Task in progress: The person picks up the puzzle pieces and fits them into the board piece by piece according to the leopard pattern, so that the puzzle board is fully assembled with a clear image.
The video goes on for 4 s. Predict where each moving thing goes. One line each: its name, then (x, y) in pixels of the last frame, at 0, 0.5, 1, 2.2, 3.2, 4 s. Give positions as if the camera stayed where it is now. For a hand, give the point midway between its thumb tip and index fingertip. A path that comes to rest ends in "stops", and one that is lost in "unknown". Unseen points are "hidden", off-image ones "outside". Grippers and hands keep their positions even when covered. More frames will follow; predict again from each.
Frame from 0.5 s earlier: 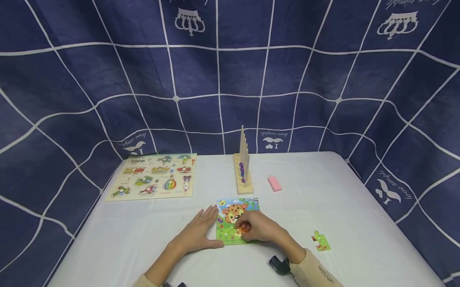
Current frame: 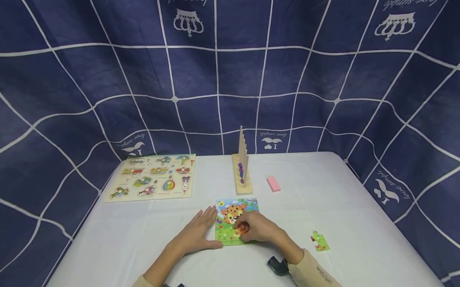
green corner puzzle piece: (320, 242) (320, 242) (320, 242) (321, 241) (320, 236) (276, 229)
right hand: (235, 238) (240, 238) (263, 239) (321, 247) (320, 244) (274, 233)

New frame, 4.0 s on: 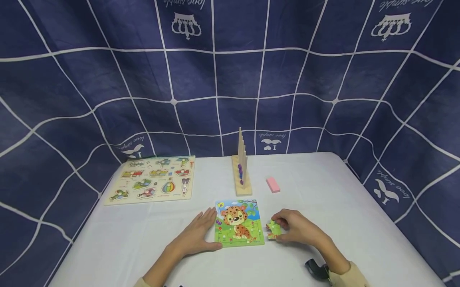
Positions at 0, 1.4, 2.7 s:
green corner puzzle piece: (275, 230) (256, 232) (255, 234)
right hand: (273, 234) (250, 235) (250, 235)

